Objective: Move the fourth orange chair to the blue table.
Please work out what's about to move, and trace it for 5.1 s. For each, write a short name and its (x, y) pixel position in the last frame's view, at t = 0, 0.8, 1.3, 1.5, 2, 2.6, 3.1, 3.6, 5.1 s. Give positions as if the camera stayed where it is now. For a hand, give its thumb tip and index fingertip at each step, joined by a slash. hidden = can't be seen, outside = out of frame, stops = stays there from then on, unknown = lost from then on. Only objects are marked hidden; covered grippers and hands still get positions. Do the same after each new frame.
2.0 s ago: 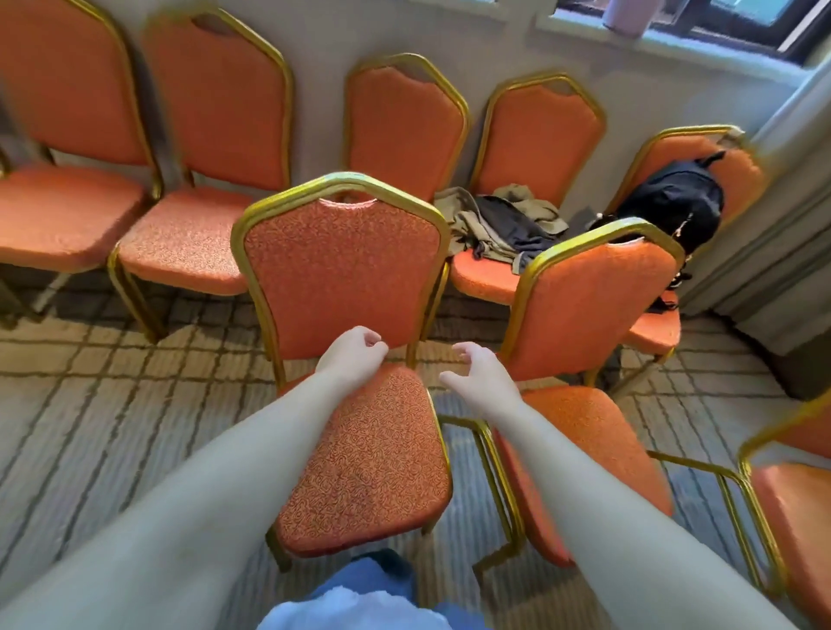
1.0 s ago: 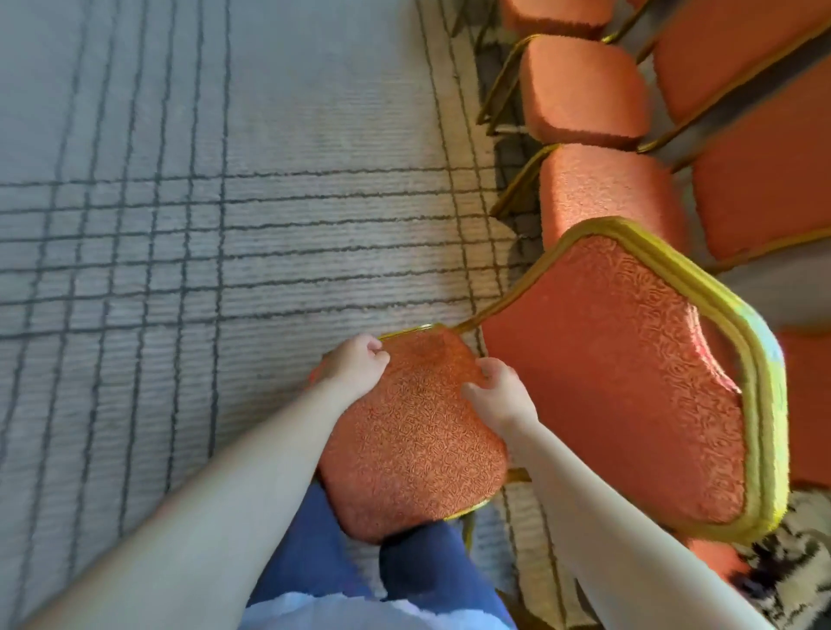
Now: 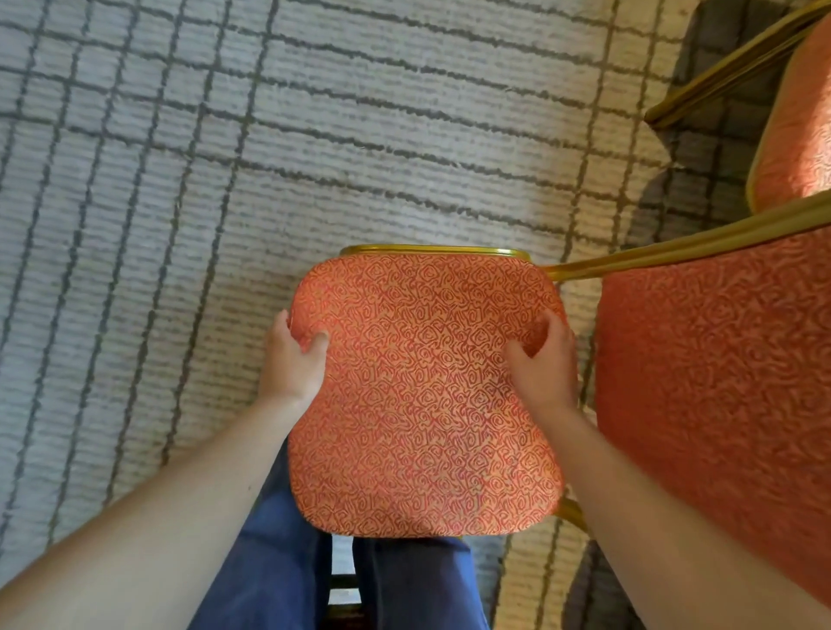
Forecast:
orange banquet chair with gold frame: (461, 392) (462, 379) (459, 377) (462, 361) (507, 430) hidden hidden hidden hidden
left hand: (324, 331)/(304, 322) (318, 315)/(306, 334) (301, 300)/(296, 325) (276, 264)/(274, 298) unknown
right hand: (509, 341)/(542, 312) (528, 321)/(533, 332) (528, 312)/(536, 332) (553, 284)/(560, 314) outside/(787, 196) unknown

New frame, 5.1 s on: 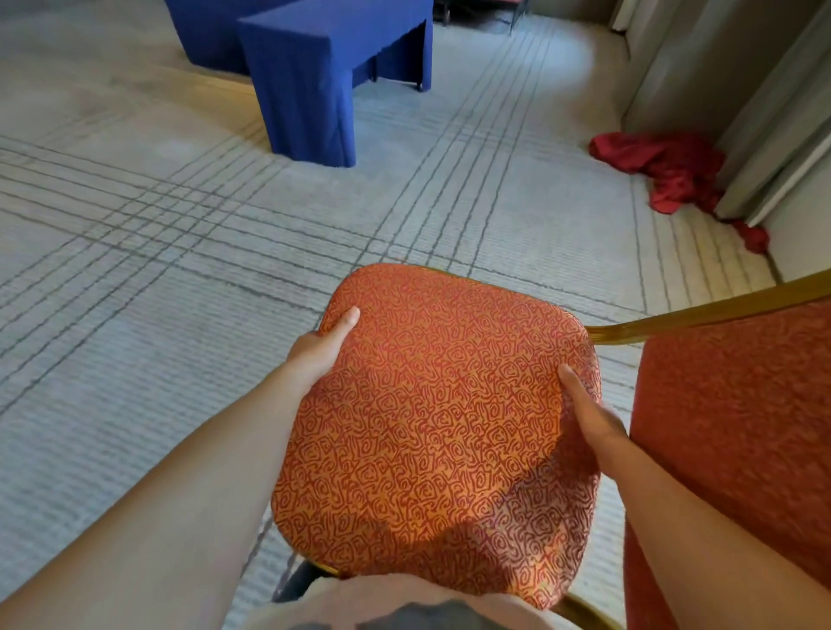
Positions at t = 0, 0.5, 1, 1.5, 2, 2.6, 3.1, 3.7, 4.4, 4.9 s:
orange banquet chair with gold frame: (480, 426) (459, 235) (469, 152) (450, 108) (435, 58) (455, 37) (459, 28) (466, 8) outside (461, 9)
left hand: (357, 305)/(341, 342) (381, 145)/(366, 185) (407, 87)/(395, 124) (399, 59)/(391, 88) (392, 15)/(387, 39) (417, 3)/(410, 27) outside/(421, 18) outside/(431, 1) outside outside/(433, 2)
right hand: (562, 364)/(560, 396) (516, 192)/(522, 234) (509, 112)/(518, 150) (480, 79)/(486, 113) (463, 29)/(472, 63) (477, 13)/(483, 40) (479, 5)/(482, 36) outside/(488, 8) outside/(487, 0) outside/(479, 10)

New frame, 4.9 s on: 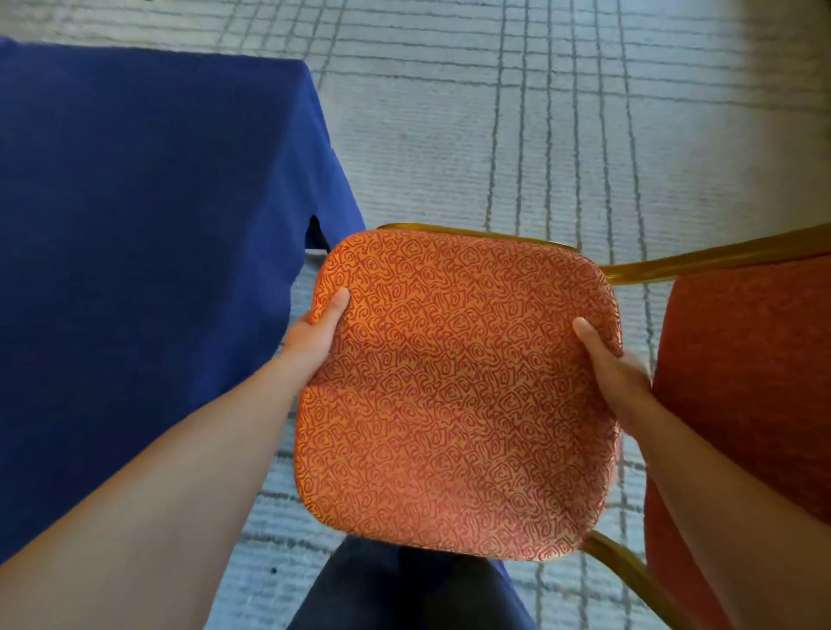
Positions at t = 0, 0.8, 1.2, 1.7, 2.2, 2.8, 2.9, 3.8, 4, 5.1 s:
orange banquet chair with gold frame: (496, 390) (464, 361) (463, 360) (496, 360) stops
left hand: (347, 279)/(333, 317) (381, 290)/(364, 323) (377, 294)/(355, 323) (416, 294)/(398, 296) (486, 276)/(479, 287) (580, 319)/(596, 341) (575, 314)/(569, 323) (587, 393)/(595, 422) (598, 396)/(598, 427) (601, 423)/(604, 470)
right hand: (579, 318)/(585, 348) (508, 312)/(516, 335) (510, 319)/(531, 331) (510, 316)/(533, 307) (615, 278)/(642, 237) (688, 259)/(665, 188) (671, 254)/(646, 190) (614, 252)/(605, 250) (613, 260)/(595, 252) (595, 276)/(611, 258)

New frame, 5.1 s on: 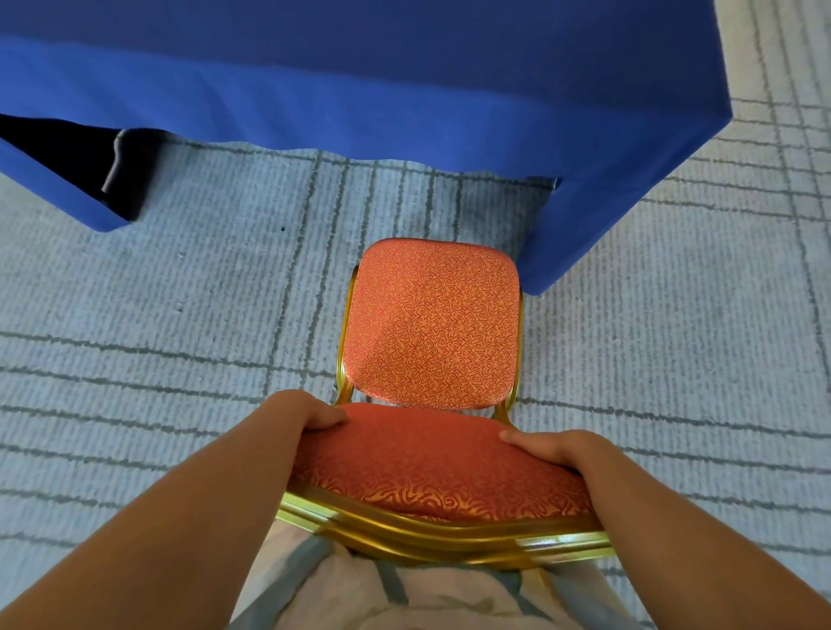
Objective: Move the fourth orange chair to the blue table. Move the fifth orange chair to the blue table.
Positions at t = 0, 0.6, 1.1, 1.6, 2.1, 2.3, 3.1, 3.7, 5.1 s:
orange banquet chair with gold frame: (431, 366) (427, 326) (438, 255) (474, 195) (497, 185) (497, 180) (484, 129) (484, 129) hidden
left hand: (347, 412)/(310, 422) (331, 367)/(296, 380) (360, 271)/(327, 290) (408, 165)/(373, 184) (438, 141)/(407, 166) (436, 138)/(405, 159) (410, 79)/(393, 101) (50, 49)/(61, 77) outside
right hand: (499, 430)/(530, 466) (501, 382)/(525, 422) (511, 289)/(524, 331) (549, 182)/(560, 215) (567, 159)/(575, 187) (562, 157)/(570, 185) (481, 97)/(499, 113) (140, 41)/(173, 55) outside

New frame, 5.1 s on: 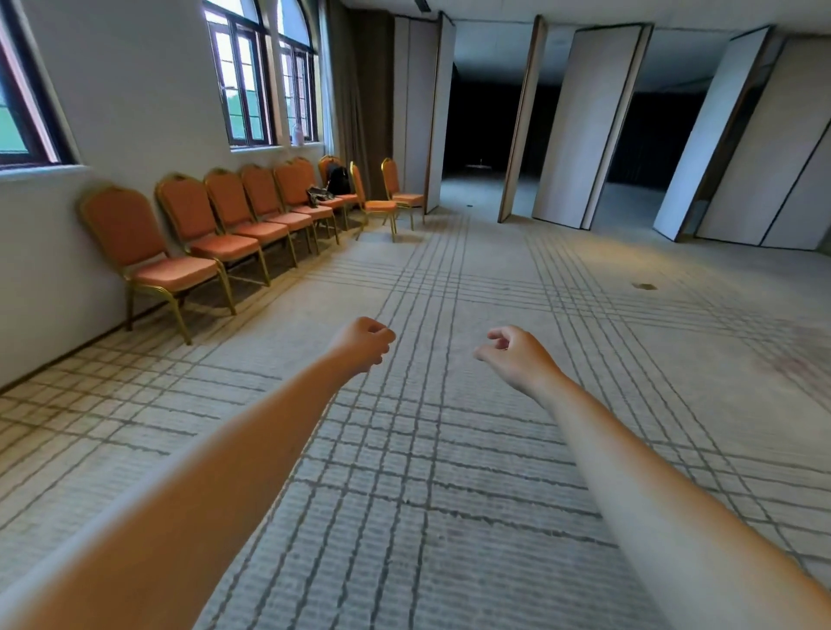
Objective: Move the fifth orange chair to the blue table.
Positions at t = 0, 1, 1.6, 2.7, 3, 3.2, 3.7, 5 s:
left hand: (390, 333)/(391, 342) (428, 212)/(430, 216) (423, 190)/(422, 195) (423, 175)/(422, 177) (419, 170)/(417, 173) (418, 172)/(417, 174) (416, 166)/(416, 169) (394, 166)/(395, 166)
right hand: (472, 345)/(486, 333) (467, 214)/(472, 215) (456, 194)/(459, 194) (444, 175)/(446, 176) (438, 169)/(440, 171) (435, 171)/(437, 172) (430, 165)/(431, 166) (403, 161)/(403, 162)

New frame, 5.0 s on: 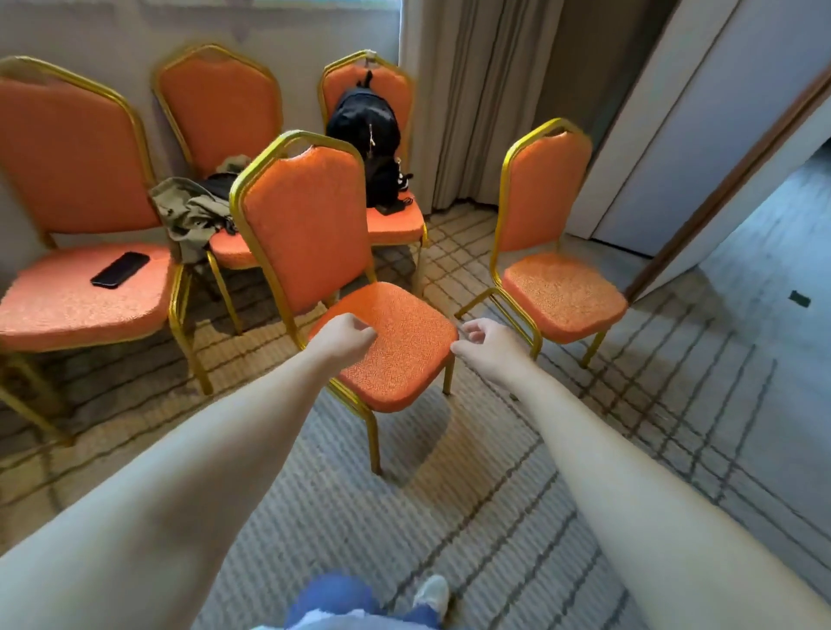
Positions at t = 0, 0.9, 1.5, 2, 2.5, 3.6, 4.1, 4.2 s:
orange banquet chair with gold frame: (364, 312) (364, 312) (364, 312) (364, 312) (364, 312) (372, 326) stops
left hand: (369, 335)/(365, 345) (366, 236)/(362, 247) (382, 264)/(381, 270) (402, 300)/(401, 315) (414, 317)/(418, 333) (401, 375)/(407, 382) (398, 363)/(410, 389) (398, 369)/(410, 387)
right hand: (450, 341)/(460, 324) (408, 213)/(402, 211) (384, 221)/(367, 228) (367, 244)/(350, 253) (355, 274)/(336, 284) (333, 321)/(329, 322) (331, 321)/(335, 320) (330, 320)/(335, 318)

